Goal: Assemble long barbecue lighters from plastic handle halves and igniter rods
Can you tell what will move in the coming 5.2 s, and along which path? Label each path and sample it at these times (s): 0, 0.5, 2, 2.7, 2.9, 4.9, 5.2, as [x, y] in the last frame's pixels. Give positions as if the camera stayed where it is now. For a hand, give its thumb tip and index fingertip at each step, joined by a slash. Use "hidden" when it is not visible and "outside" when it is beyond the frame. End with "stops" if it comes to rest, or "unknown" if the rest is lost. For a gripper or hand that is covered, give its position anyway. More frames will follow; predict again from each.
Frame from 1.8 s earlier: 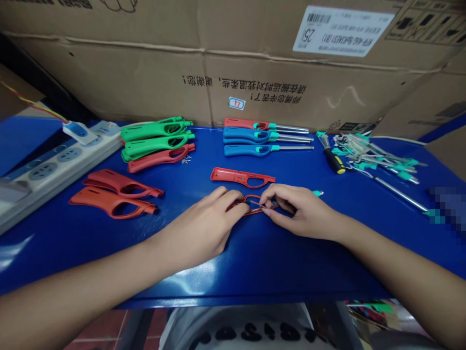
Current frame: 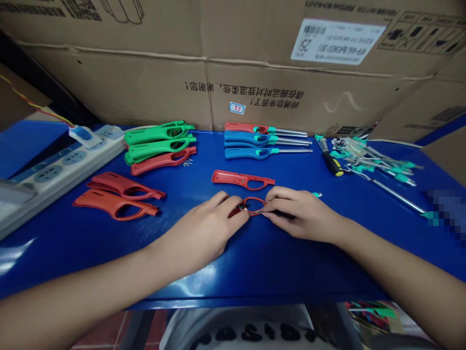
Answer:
metal rod with teal collar: [299, 199] [299, 199] [292, 196] [288, 192] [287, 190] [302, 204] [300, 201]
left hand: [232, 222]/[247, 218] [232, 226]/[246, 217] [233, 225]/[256, 213] [233, 224]/[257, 210] [232, 224]/[255, 211] [232, 213]/[247, 201] [234, 215]/[248, 200]

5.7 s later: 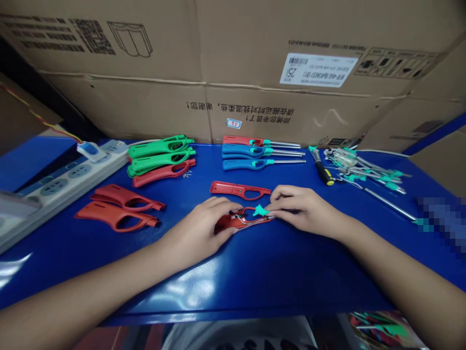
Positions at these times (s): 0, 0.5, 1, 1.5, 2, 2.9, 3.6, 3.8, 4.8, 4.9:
metal rod with teal collar: [293, 212] [294, 214] [295, 216] [295, 216] [294, 213] [300, 215] [301, 217] [300, 217] [294, 218] [294, 218]
teal plastic trigger: [260, 211] [250, 219] [250, 221] [250, 221] [248, 218] [254, 220] stops
small silver igniter part: hidden hidden hidden hidden hidden hidden [312, 152] [254, 194] [237, 212] [241, 216]
left hand: [236, 227]/[245, 212] [239, 229]/[246, 219] [238, 232]/[244, 221] [241, 232]/[255, 214] [231, 235]/[254, 221] [237, 233]/[257, 222] [244, 221]/[251, 202] [248, 216]/[248, 198] [248, 220]/[250, 223] [249, 223]/[251, 224]
right hand: [272, 212]/[265, 214] [262, 221]/[258, 224] [263, 226]/[260, 227] [266, 227]/[255, 220] [320, 160]/[313, 154] unknown

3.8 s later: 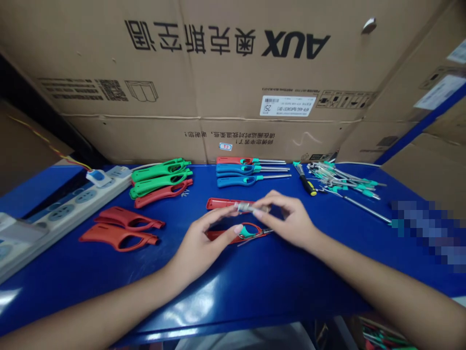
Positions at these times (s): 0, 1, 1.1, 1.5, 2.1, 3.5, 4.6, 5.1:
small silver igniter part: [245, 207] [230, 225] [234, 228] [240, 237] [228, 223] [232, 233] [233, 234] [239, 230]
left hand: [240, 227]/[241, 211] [241, 230]/[242, 233] [241, 233]/[244, 234] [245, 243]/[250, 240] [229, 225]/[237, 226] [241, 232]/[241, 236] [243, 233]/[243, 237] [242, 236]/[243, 236]
right hand: [258, 210]/[255, 207] [251, 235]/[250, 235] [251, 234]/[248, 232] [248, 237]/[248, 239] [249, 244]/[246, 245] [249, 230]/[250, 234] [247, 232]/[249, 236] [247, 224]/[250, 226]

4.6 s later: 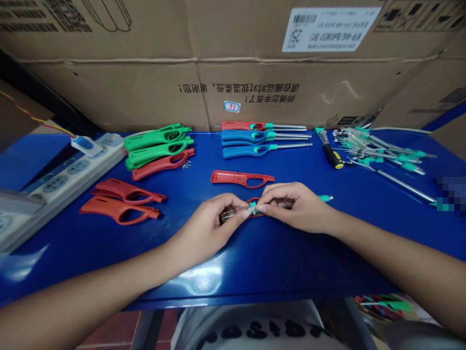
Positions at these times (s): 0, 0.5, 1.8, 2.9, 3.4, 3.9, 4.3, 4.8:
metal rod with teal collar: [304, 202] [304, 202] [304, 202] [309, 196] stops
left hand: [253, 210]/[252, 214] [252, 213]/[253, 213] [253, 213]/[251, 211] [241, 214]/[245, 209] [239, 213]/[242, 212] [240, 214]/[240, 215] stops
right hand: [258, 209]/[259, 213] [258, 201]/[261, 203] [256, 200]/[264, 204] [267, 177]/[269, 191] [267, 181]/[269, 192] [268, 201]/[257, 200] [270, 222]/[248, 214] [269, 222]/[248, 215]

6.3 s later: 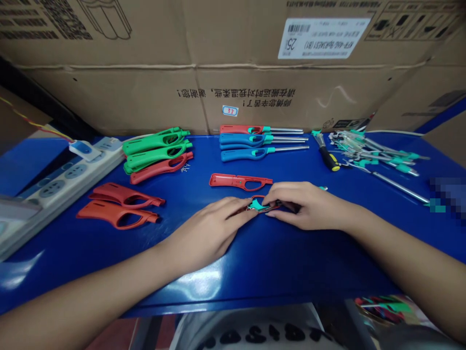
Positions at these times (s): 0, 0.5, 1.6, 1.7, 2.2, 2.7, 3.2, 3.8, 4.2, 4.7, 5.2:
red handle cover half: [240, 182] [240, 182] [240, 181] [246, 181] [261, 172] [246, 197] [242, 202] [242, 203] [243, 202] [247, 206] [246, 207]
left hand: [239, 226]/[262, 212] [236, 223]/[263, 212] [232, 217]/[259, 209] [233, 215]/[257, 209] [231, 199]/[242, 182] [228, 209]/[231, 195] [223, 212]/[226, 202] [224, 214]/[227, 203] [231, 212]/[228, 201] [241, 217]/[236, 209] [245, 220]/[245, 208]
right hand: [271, 213]/[265, 211] [271, 208]/[268, 208] [277, 190]/[260, 187] [276, 191]/[266, 190] [280, 179]/[283, 179] [268, 205]/[259, 189] [265, 210]/[257, 196] [269, 212]/[278, 205] [271, 206]/[279, 201] [270, 211]/[281, 208] [268, 207]/[272, 205]

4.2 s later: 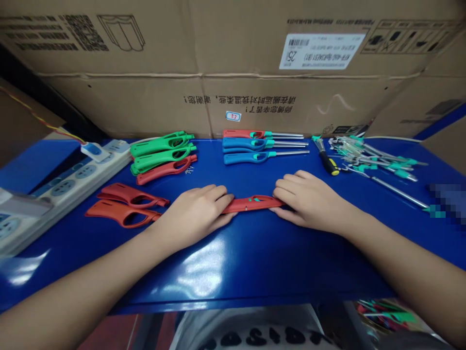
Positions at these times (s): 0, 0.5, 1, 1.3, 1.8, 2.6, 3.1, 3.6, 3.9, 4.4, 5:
red handle half with wiring: [245, 208] [249, 211] [248, 212] [244, 206] [246, 208] [240, 198] [242, 202] [243, 208] [252, 205] [250, 207] [251, 209]
red handle cover half: [245, 203] [249, 207] [247, 208] [244, 202] [245, 204] [240, 194] [241, 198] [243, 204] [252, 202] stops
metal rod with teal collar: hidden hidden [307, 200] [303, 190] [304, 198] [302, 186] [305, 189] [302, 198] [307, 197] stops
teal plastic trigger: [256, 199] [256, 206] [257, 213] [259, 200] [260, 202] [251, 192] [256, 195] [256, 202] [262, 203] [261, 204] [265, 205]
black and yellow screwdriver: [326, 160] [326, 160] [326, 160] [326, 160] [326, 160] [326, 160] [326, 160] [326, 160] [326, 160] [326, 160] [343, 135]
left hand: [233, 213]/[230, 202] [243, 218]/[238, 210] [246, 221]/[247, 210] [243, 218]/[249, 198] [244, 218]/[250, 200] [235, 206]/[242, 188] [241, 210]/[246, 194] [245, 215]/[252, 199] [239, 213]/[245, 197] [240, 215]/[243, 193] [232, 217]/[244, 197]
right hand: [272, 208]/[280, 204] [270, 212]/[281, 210] [269, 208]/[273, 207] [269, 214]/[264, 198] [271, 211]/[270, 207] [282, 191]/[278, 189] [278, 197]/[276, 193] [273, 204]/[274, 202] [280, 204]/[284, 201] [288, 186]/[292, 180] [327, 133]/[322, 130]

